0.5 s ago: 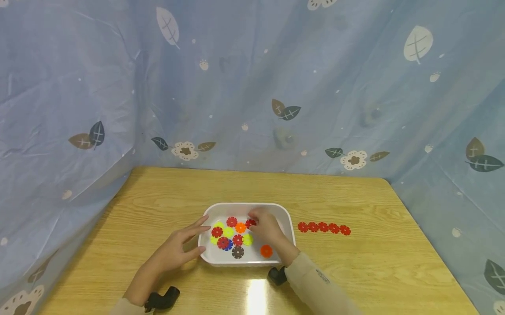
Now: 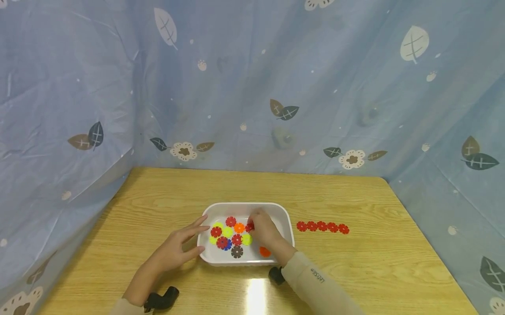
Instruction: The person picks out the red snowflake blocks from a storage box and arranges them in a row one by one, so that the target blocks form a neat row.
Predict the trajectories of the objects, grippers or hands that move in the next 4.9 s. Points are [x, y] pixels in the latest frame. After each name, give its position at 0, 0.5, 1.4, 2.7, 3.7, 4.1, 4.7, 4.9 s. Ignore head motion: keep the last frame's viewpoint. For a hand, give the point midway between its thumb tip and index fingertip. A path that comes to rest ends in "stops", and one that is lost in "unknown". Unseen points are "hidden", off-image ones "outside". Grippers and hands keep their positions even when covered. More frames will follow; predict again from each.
red snowflake block: [249, 227] [252, 227] [258, 215] [304, 236] stops
right hand: [251, 232] [252, 232] [260, 216] [309, 235] [308, 229] [291, 221] [247, 220] [239, 222]

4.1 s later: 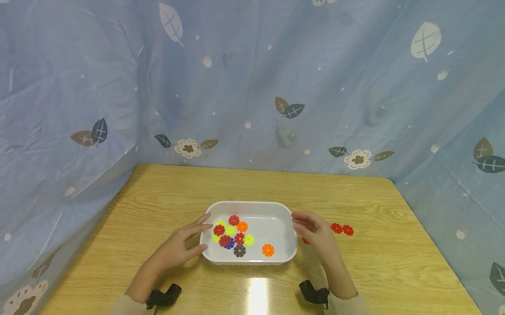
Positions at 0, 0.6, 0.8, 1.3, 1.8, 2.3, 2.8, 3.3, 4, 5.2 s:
red snowflake block: [240, 238] [240, 238] [240, 238] [240, 238] [240, 238] [238, 239] [239, 240] [239, 240] [241, 230] [278, 216]
right hand: [295, 222] [250, 220] [242, 221] [237, 231] [239, 237] [240, 242] [241, 241] [240, 241] [242, 229] [281, 215]

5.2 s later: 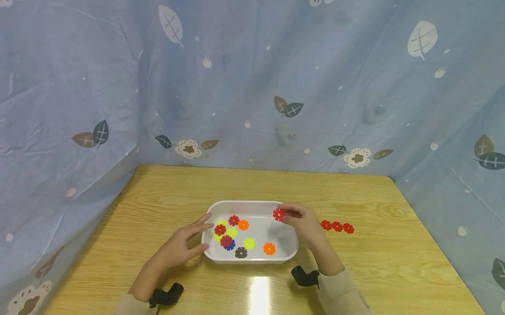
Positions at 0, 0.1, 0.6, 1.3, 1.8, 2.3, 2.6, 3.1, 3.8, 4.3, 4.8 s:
red snowflake block: [279, 214] [286, 213] [313, 226] [319, 237] stops
right hand: [282, 214] [289, 213] [319, 225] [326, 236] [323, 229] [296, 222] [269, 222] [232, 227] [222, 236] [224, 244] [226, 245]

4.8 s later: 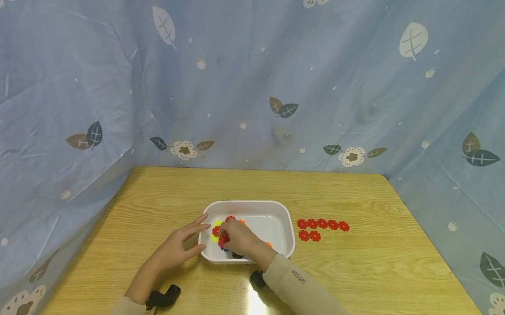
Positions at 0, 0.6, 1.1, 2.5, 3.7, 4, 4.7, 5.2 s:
red snowflake block: [223, 240] [221, 237] [227, 232] [320, 226] [326, 235] stops
right hand: [223, 245] [223, 237] [229, 232] [324, 225] [332, 229] [317, 223] [255, 220] [230, 213]

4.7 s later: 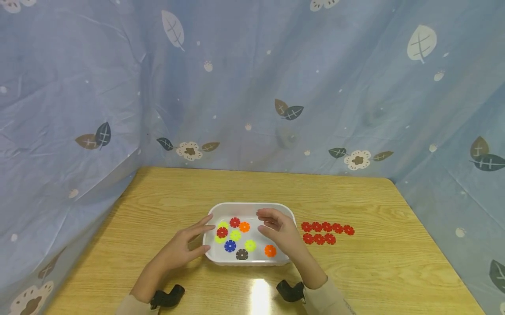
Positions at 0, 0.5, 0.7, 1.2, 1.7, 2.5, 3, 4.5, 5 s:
red snowflake block: [234, 222] [234, 222] [234, 222] [234, 222] [235, 223] [235, 228] [234, 230] [252, 221] [285, 219]
right hand: [259, 221] [235, 214] [233, 215] [234, 219] [233, 225] [233, 232] [234, 229] [254, 221] [289, 219]

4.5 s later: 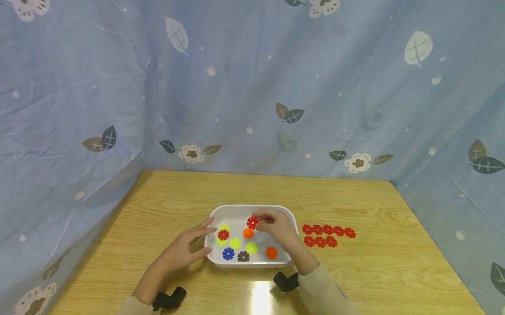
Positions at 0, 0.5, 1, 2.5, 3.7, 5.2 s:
red snowflake block: [252, 222] [286, 221] [325, 227] [342, 241] stops
right hand: [255, 223] [290, 221] [328, 226] [349, 241] [279, 224] [222, 232]

